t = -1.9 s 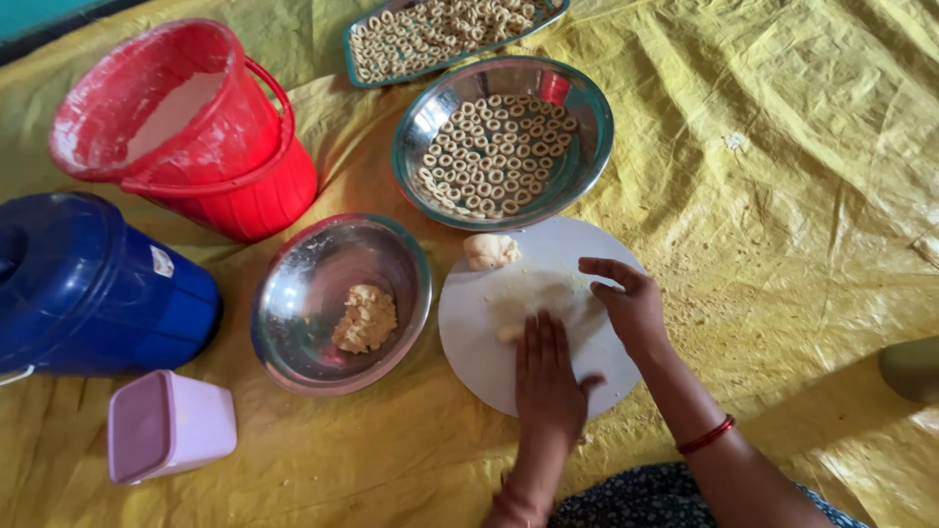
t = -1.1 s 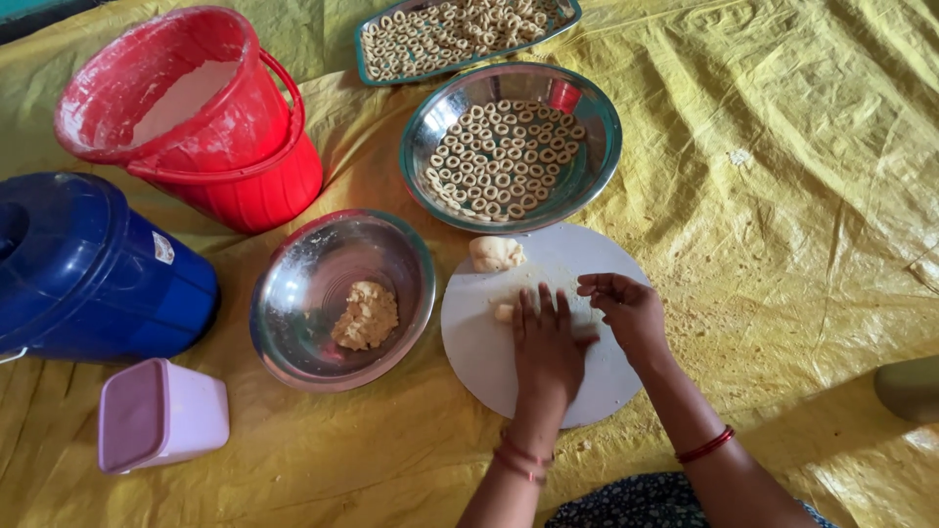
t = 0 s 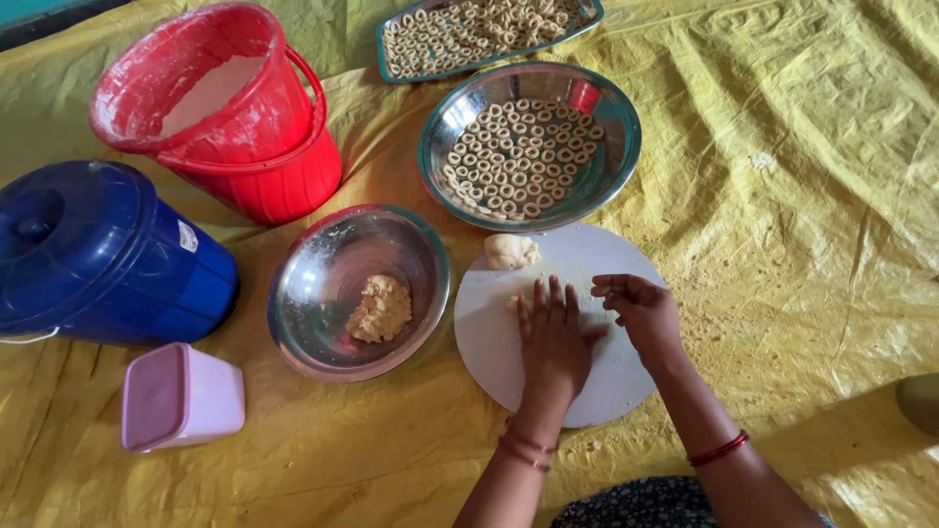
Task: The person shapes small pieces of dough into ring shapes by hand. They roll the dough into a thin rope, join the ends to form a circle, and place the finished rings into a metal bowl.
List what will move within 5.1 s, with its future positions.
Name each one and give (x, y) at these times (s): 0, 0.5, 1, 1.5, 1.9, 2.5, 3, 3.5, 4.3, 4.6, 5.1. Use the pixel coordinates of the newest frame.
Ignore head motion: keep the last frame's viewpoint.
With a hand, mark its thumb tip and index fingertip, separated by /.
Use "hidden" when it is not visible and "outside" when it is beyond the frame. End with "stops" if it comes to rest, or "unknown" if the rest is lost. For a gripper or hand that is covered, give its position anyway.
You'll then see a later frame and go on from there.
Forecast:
rolled dough rope: (518, 304) (533, 293) (529, 292) (528, 329) (516, 319) (513, 307) (512, 302) (513, 303) (533, 314) (522, 315) (524, 340)
left hand: (603, 332)/(566, 288) (611, 343)/(573, 291) (609, 333)/(567, 286) (612, 363)/(564, 311) (592, 354)/(557, 302) (581, 349)/(566, 295) (588, 336)/(566, 286) (586, 337)/(568, 288) (609, 374)/(569, 313) (604, 351)/(565, 297) (615, 344)/(570, 293)

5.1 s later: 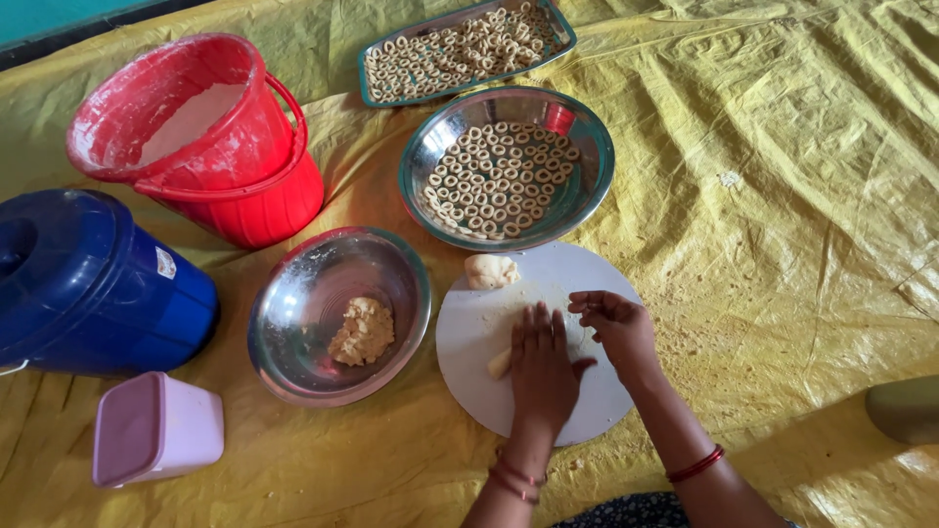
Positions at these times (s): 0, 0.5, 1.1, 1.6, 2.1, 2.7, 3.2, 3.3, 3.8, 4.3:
rolled dough rope: (508, 358) (528, 339) (527, 334) (521, 336) (522, 338) (522, 338) (507, 339) stops
left hand: (597, 359)/(552, 310) (541, 383)/(522, 338) (521, 358)/(516, 323) (615, 385)/(571, 332) (620, 392)/(576, 333) (628, 408)/(587, 347) (588, 378)/(547, 330) (573, 383)/(526, 339) (602, 381)/(555, 330) (604, 386)/(556, 335)

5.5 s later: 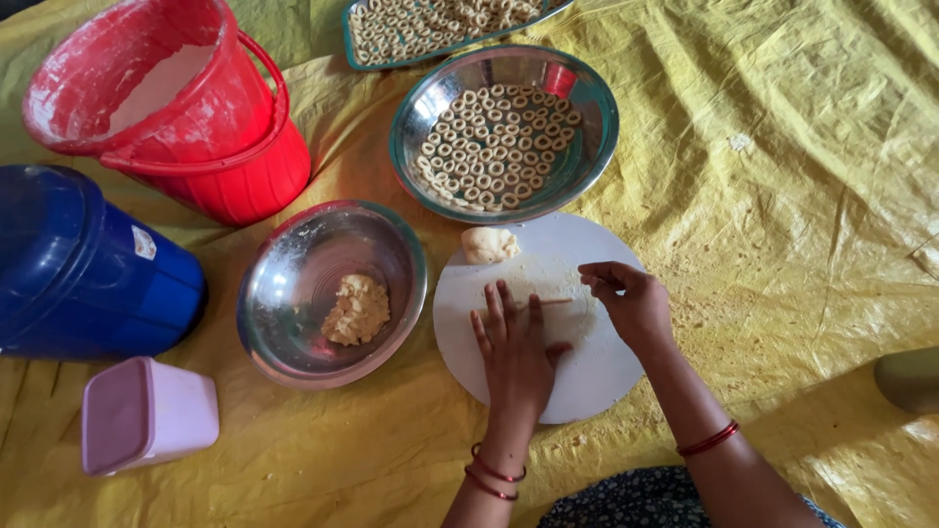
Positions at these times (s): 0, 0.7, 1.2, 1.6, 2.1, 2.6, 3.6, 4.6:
left hand: (570, 345)/(532, 296) (530, 307)/(532, 295) (588, 343)/(549, 298) (588, 350)/(546, 301) (588, 346)/(546, 294) (603, 353)/(554, 300) (507, 329)/(515, 303) (504, 314)/(508, 294)
right hand: (593, 283)/(586, 269) (584, 288)/(577, 273) (600, 277)/(592, 261) (596, 279)/(589, 264) (595, 280)/(588, 267) (596, 280)/(590, 266) (543, 308)/(540, 289) (551, 304)/(551, 297)

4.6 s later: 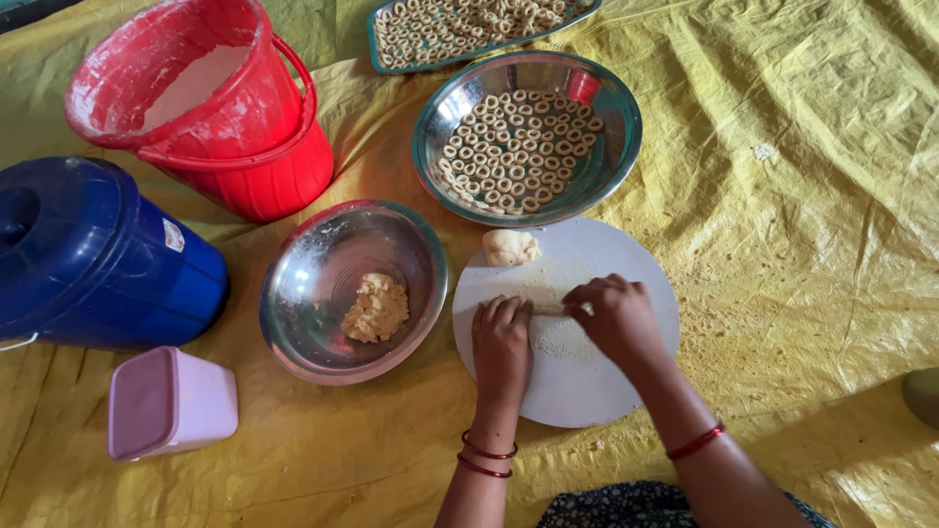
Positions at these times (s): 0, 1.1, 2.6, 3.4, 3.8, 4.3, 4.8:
small dough ring: hidden (557, 312) (561, 320) (553, 320) (551, 322) (556, 326) (556, 335)
left hand: (520, 317)/(525, 297) (543, 313)/(549, 313) (554, 320)/(537, 295) (546, 321)/(525, 288) (542, 318)/(530, 292) (546, 325)/(528, 288) (549, 333)/(532, 300)
right hand: (567, 309)/(568, 302) (563, 305)/(562, 299) (558, 320)/(549, 289) (557, 320)/(551, 287) (565, 306)/(560, 273) (562, 321)/(553, 307) (566, 319)/(555, 300)

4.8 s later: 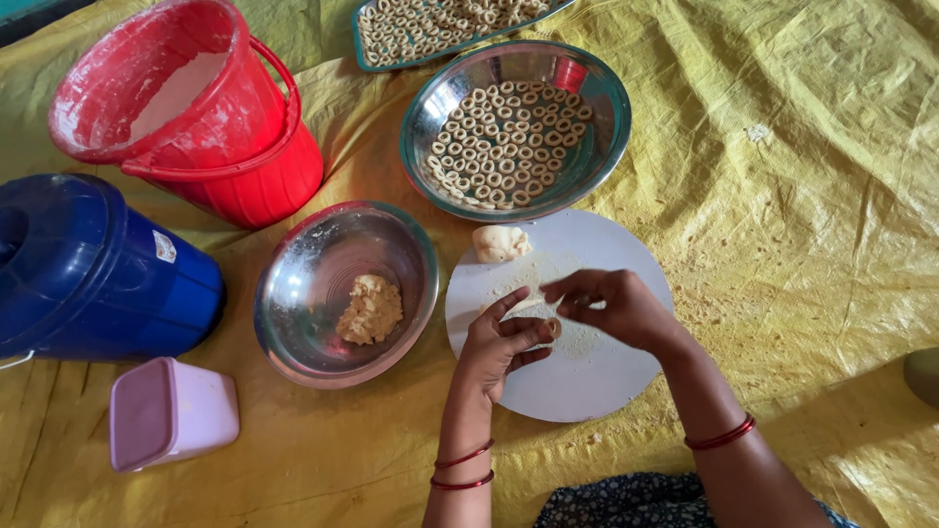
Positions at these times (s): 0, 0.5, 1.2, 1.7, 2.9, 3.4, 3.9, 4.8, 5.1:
small dough ring: (552, 329) (542, 316) (543, 209) (573, 159) (592, 136) stops
left hand: (545, 326)/(528, 294) (530, 323)/(522, 288) (543, 211)/(527, 185) (570, 160)/(564, 145) (528, 202)/(526, 186) (540, 329)/(514, 286) (547, 319)/(519, 279) (577, 350)/(543, 299) (582, 359)/(547, 307)
right hand: (561, 312)/(550, 293) (593, 280)/(583, 264) (570, 323)/(560, 305) (559, 330)/(552, 317) (592, 307)/(578, 289) (619, 270)/(610, 256) (603, 268)/(598, 257) (594, 269)/(590, 260) (592, 270)/(589, 260)

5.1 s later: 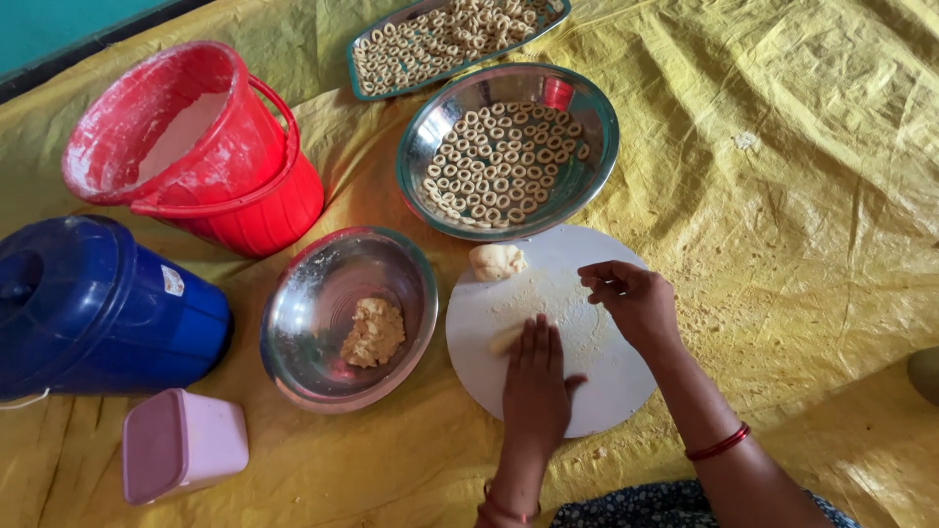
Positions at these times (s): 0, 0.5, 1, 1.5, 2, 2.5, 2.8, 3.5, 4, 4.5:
rolled dough rope: (514, 336) (508, 332) (515, 326) (527, 313) (529, 310) (511, 330) (518, 357) (516, 327) (523, 331) (515, 327)
left hand: (586, 372)/(549, 321) (585, 361)/(553, 312) (575, 359)/(541, 310) (561, 347)/(525, 304) (560, 343)/(531, 300) (602, 339)/(555, 285) (614, 380)/(563, 318) (587, 384)/(539, 325) (590, 382)/(547, 326) (588, 387)/(551, 326)

